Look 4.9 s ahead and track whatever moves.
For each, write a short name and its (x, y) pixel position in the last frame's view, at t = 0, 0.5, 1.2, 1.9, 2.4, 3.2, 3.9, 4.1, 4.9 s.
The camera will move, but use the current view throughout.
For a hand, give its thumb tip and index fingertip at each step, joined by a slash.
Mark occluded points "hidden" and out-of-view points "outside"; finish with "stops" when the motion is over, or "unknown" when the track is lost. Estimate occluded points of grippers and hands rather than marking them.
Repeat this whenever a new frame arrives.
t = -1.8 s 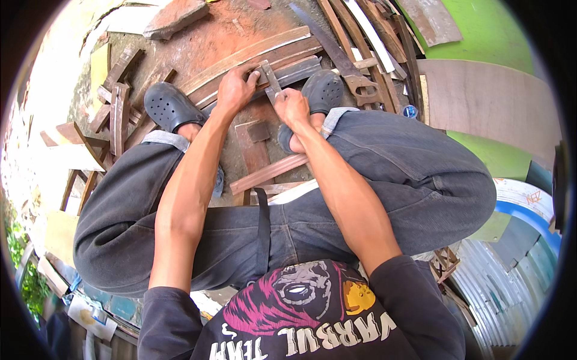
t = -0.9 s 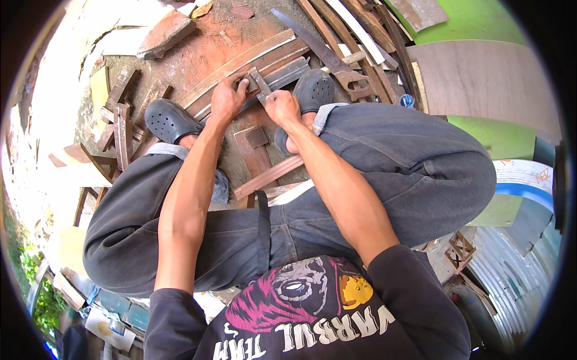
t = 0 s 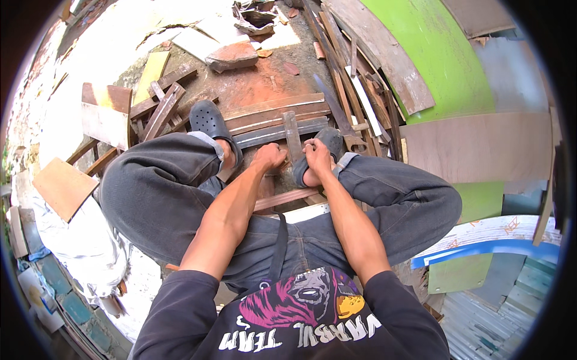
short wooden block with white lines: (293, 140) (295, 140) (292, 149) (286, 145) (297, 145) (287, 124) (269, 132) (260, 130) (244, 150)
hand saw with wooden handle: (338, 112) (338, 112) (338, 112) (338, 112) (338, 112) (338, 121) (336, 122) (347, 121) (348, 116)
long dark gray plank: (279, 132) (279, 132) (279, 132) (279, 132) (279, 132) (279, 132) (279, 132) (279, 132) (262, 138)
small white chalk stick: (308, 146) (303, 153) (329, 164) (343, 162) (343, 162) (343, 162) (343, 162) (343, 162) hidden
left hand: (284, 153)/(277, 153) (299, 147)/(298, 154) (290, 126)/(279, 117) (292, 135)/(275, 135) (307, 141)/(280, 127) (299, 131)/(295, 104) (284, 112)/(270, 120) (264, 105)/(255, 117) (262, 152)/(237, 133)
right hand: (305, 145)/(306, 142) (304, 152)/(302, 150) (334, 165)/(335, 160) (292, 162)/(304, 152) (298, 153)/(294, 145) (341, 156)/(350, 152) (338, 161)/(343, 159) (349, 150)/(355, 148) (311, 132)/(313, 115)

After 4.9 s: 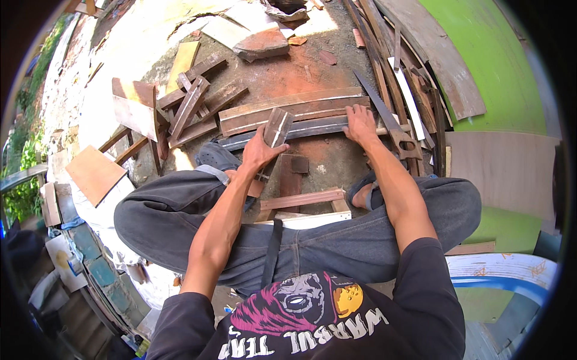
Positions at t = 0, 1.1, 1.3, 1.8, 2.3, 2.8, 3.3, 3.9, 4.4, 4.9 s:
short wooden block with white lines: (270, 144) (266, 136) (266, 135) (267, 130) (275, 137) (269, 148) (262, 153) (273, 153) (278, 143) (299, 128)
long dark gray plank: (293, 130) (299, 121) (305, 116) (292, 118) (294, 116) (294, 125) (289, 123) (300, 122) (309, 121) (331, 118)
long light tan plank: (290, 100) (290, 100) (290, 100) (290, 100) (293, 104) (290, 112) (284, 112) (290, 110) (313, 103) (313, 103)
left hand: (288, 148)/(264, 125) (281, 142)/(257, 120) (283, 139)/(259, 116) (283, 133)/(257, 113) (287, 145)/(264, 122) (283, 157)/(259, 132) (276, 161)/(253, 136) (287, 161)/(265, 135) (295, 150)/(270, 122) (313, 136)/(301, 110)
right hand: (347, 128)/(350, 109) (334, 116)/(333, 111) (351, 110)/(344, 102) (336, 115)/(333, 102) (315, 125)/(294, 98) (312, 130)/(298, 112) (303, 124)/(294, 110) (312, 118)/(308, 94) (331, 120)/(338, 110) (379, 156)/(390, 143)

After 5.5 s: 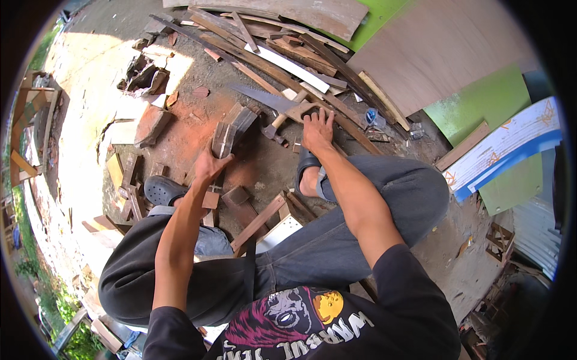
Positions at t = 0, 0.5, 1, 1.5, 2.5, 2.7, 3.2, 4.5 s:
short wooden block with white lines: (220, 155) (212, 143) (212, 153) (222, 158) stops
hand saw with wooden handle: (281, 103) (290, 107) (259, 122) (230, 130) (230, 153) (235, 145) (235, 151) (217, 153)
left hand: (231, 156)/(214, 138) (234, 140)/(220, 114) (232, 152)/(221, 132) (237, 155)/(224, 136) (229, 143)/(222, 144) (230, 142)/(222, 143) (231, 143)/(222, 142) (224, 138)/(220, 147)
right hand: (307, 136)/(309, 118) (301, 129)/(314, 124) (295, 132)/(303, 153) (276, 155)/(280, 169) (266, 180)/(278, 192) (274, 178)/(281, 188) (278, 181)/(284, 191) (253, 182)/(265, 193)

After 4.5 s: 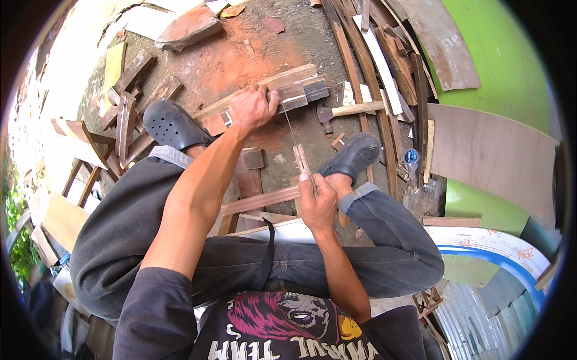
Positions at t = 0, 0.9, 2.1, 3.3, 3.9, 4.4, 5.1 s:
hand saw with wooden handle: (291, 129) (306, 141) (297, 147) (290, 118) (292, 117) (288, 114) (298, 142)
right hand: (303, 176)/(306, 190) (322, 195)/(317, 206) (316, 206)/(319, 220) (304, 167)/(307, 182) (306, 160)/(308, 176) (302, 158)/(307, 173) (312, 180)/(312, 195)

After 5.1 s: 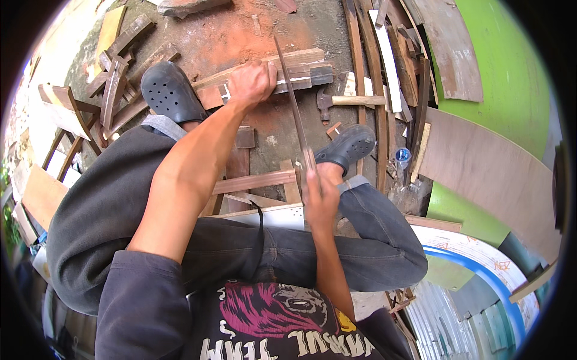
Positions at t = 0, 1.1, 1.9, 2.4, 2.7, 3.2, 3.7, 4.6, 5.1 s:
hand saw with wooden handle: (299, 126) (295, 83) (299, 122) (296, 105) (305, 139) (307, 141) (304, 129) (296, 92) (301, 120)
right hand: (309, 167)/(305, 183) (299, 125)/(303, 145) (307, 170)/(306, 177) (304, 155)/(305, 169) (313, 182)/(310, 189) (315, 183)/(314, 191) (310, 167)/(312, 182) (305, 125)/(321, 121) (308, 153)/(315, 143)

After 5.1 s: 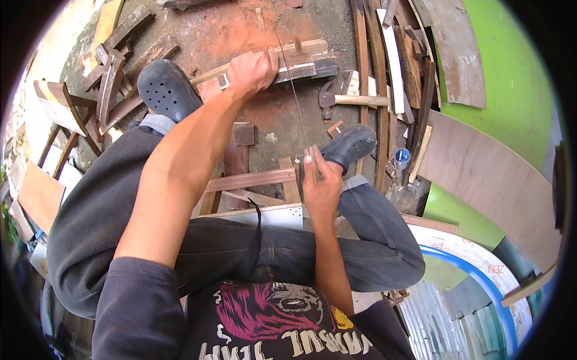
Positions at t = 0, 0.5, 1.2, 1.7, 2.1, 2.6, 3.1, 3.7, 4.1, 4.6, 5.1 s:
hand saw with wooden handle: (300, 119) (300, 123) (295, 107) (298, 124) (296, 114) (303, 139) (308, 147) (295, 88) (300, 104) (297, 83) (296, 83)
right hand: (307, 154)/(314, 142) (310, 157)/(315, 147) (305, 138)/(312, 132) (305, 155)/(312, 146) (305, 146)/(311, 140) (308, 169)/(316, 159) (314, 181)/(322, 169) (305, 128)/(313, 123) (311, 146)/(315, 141) (307, 123)/(312, 119) (309, 121)/(314, 120)

